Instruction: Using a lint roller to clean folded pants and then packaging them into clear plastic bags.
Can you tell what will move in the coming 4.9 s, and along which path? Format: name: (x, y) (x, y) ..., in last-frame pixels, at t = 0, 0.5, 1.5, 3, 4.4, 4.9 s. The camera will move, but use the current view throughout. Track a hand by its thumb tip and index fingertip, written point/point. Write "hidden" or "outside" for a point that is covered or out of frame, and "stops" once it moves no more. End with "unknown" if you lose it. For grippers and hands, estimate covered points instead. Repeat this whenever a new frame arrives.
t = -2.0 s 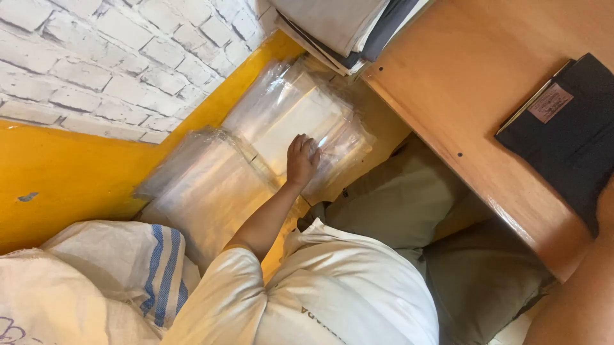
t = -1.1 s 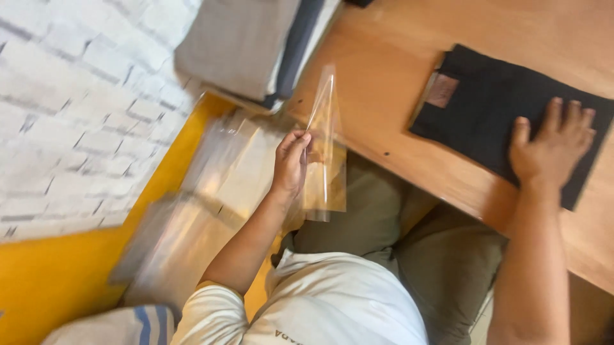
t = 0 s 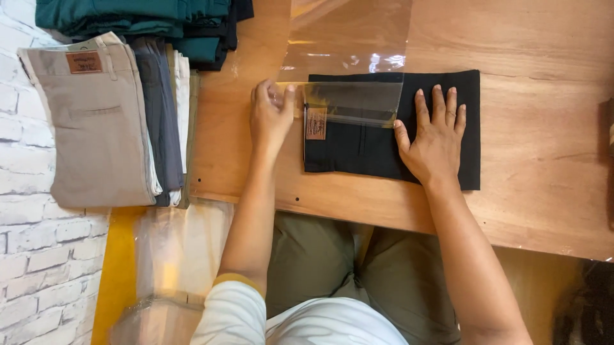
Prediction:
black folded pants: (391, 127) (392, 126) (390, 206) (410, 241) stops
clear plastic bag: (345, 53) (338, 48) (338, 48) (338, 48) (331, 50) (327, 65)
left hand: (293, 90)/(273, 83) (312, 152)/(302, 147) (331, 204)/(328, 189) (319, 149)/(316, 129) (340, 112)/(338, 109) (349, 122)/(345, 124)
right hand: (396, 122)/(418, 94) (464, 110)/(498, 94) (498, 221)/(432, 221) (407, 288)/(412, 256) (410, 287)/(415, 257) (411, 291)/(414, 255)

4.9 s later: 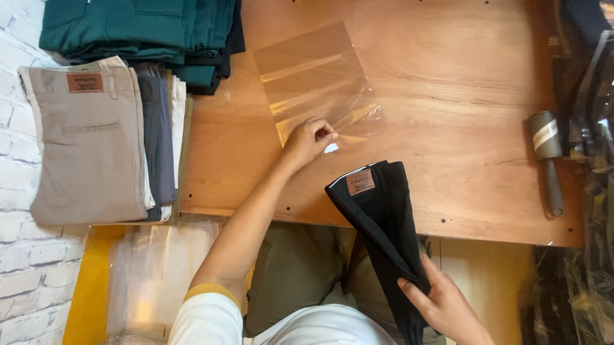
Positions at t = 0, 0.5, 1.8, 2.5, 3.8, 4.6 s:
black folded pants: (389, 244) (373, 234) (368, 213) (366, 200) (363, 179) (359, 155)
clear plastic bag: (317, 88) (320, 99) (331, 112) (365, 116) (355, 130) (351, 134)
left hand: (335, 137)/(332, 139) (337, 153)/(338, 150) (326, 153)/(331, 149) (318, 162)/(287, 141) (318, 187)/(328, 177) (321, 198)/(329, 190)
right hand: (400, 280)/(399, 249) (387, 273)/(383, 248) (378, 244)/(381, 218) (373, 222)/(375, 200) (407, 186)/(408, 181) (366, 202)/(366, 189)

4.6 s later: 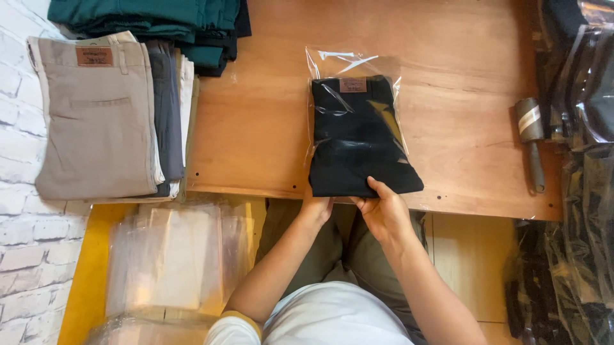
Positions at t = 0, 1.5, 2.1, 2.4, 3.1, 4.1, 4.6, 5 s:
black folded pants: (361, 137) (358, 115) (356, 123) (360, 123) (360, 124) (356, 146) (409, 119) (493, 55)
clear plastic bag: (357, 113) (356, 116) (353, 123) (357, 123) (357, 124) (355, 142) (409, 116) (496, 53)
left hand: (322, 180)/(330, 173) (304, 179)/(303, 164) (310, 179)/(299, 163) (324, 190)/(327, 170) (313, 176)/(293, 157) (333, 181)/(327, 172) (384, 193)/(385, 162) (437, 140)/(448, 104)
right hand: (370, 177)/(369, 166) (366, 162)/(360, 158) (394, 170)/(406, 157) (371, 174)/(387, 149) (385, 169)/(406, 148) (347, 172)/(363, 169) (382, 154)/(391, 150) (449, 104)/(472, 90)

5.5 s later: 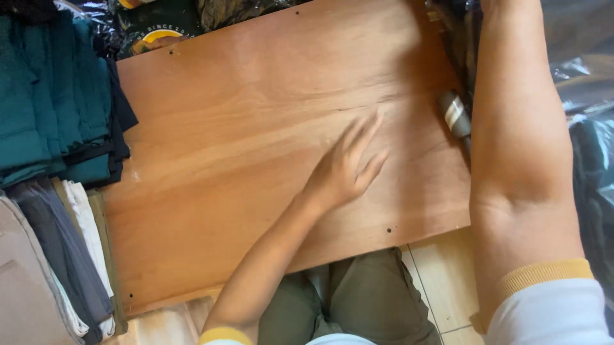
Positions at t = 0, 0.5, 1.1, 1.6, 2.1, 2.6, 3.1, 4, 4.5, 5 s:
khaki pants with brown patch: (27, 283) (27, 283) (27, 283) (27, 283) (27, 283) (27, 283) outside (188, 217) (316, 170) (321, 172)
gray lint roller: (459, 123) (459, 123) hidden hidden hidden hidden hidden hidden (464, 109) (423, 127)
left hand: (386, 157)/(384, 117) (348, 218)/(353, 210) (349, 215)/(355, 207) (267, 213)/(269, 212) (168, 232)/(161, 231) (171, 226)/(162, 222) (166, 231)/(161, 228) (210, 228)/(156, 214) (222, 199)/(210, 184) (265, 175)/(259, 187)
right hand: (426, 20)/outside (443, 14)/outside (404, 22)/outside (294, 149)/(294, 129) (297, 143)/(298, 130) (124, 304)/(114, 292) outside (245, 175)/(252, 157) (450, 121)/(469, 111) (423, 158)/(428, 137)

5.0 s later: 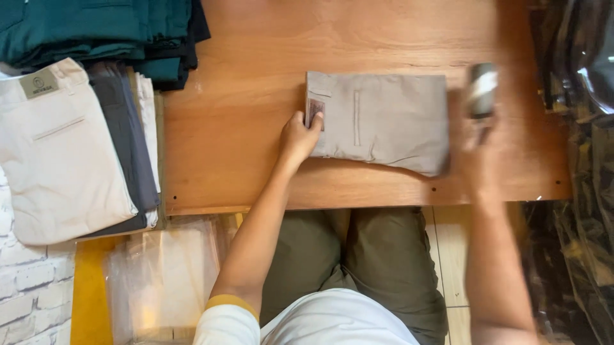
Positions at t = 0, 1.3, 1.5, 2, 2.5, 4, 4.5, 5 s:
khaki pants with brown patch: (378, 122) (347, 131) stops
gray lint roller: (482, 105) (359, 121) (324, 140) (326, 145) (361, 155) (346, 127) (355, 158) (340, 169)
left hand: (319, 116)/(308, 129) (286, 141)/(281, 115) (285, 142)/(280, 114) (285, 141)/(281, 114) (285, 141)/(280, 114) (279, 134)/(268, 114) (285, 137)/(268, 126) unknown
right hand: (478, 132)/(489, 112) (368, 154)/(374, 141) (345, 168)/(345, 149) (347, 180)/(349, 161) (375, 191)/(378, 178) (355, 167)/(361, 149) (367, 181)/(371, 165) (360, 190)/(363, 169)

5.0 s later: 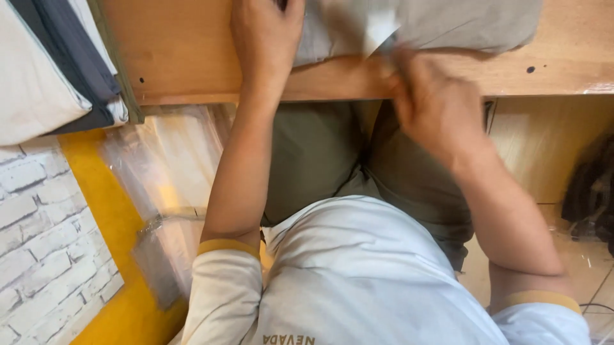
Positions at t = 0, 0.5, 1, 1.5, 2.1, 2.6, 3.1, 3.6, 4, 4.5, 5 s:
khaki pants with brown patch: (417, 24) (417, 24) (417, 24) outside outside stops
gray lint roller: (379, 34) (362, 18) outside outside outside outside outside outside outside outside (211, 15)
right hand: (406, 71)/(419, 32) (335, 77)/(398, 48) (370, 23)/(376, 11) outside (407, 52)/(417, 2) (436, 34)/outside (434, 31)/outside (439, 23)/outside (546, 31)/outside (566, 28)/outside (259, 86)/(246, 43)

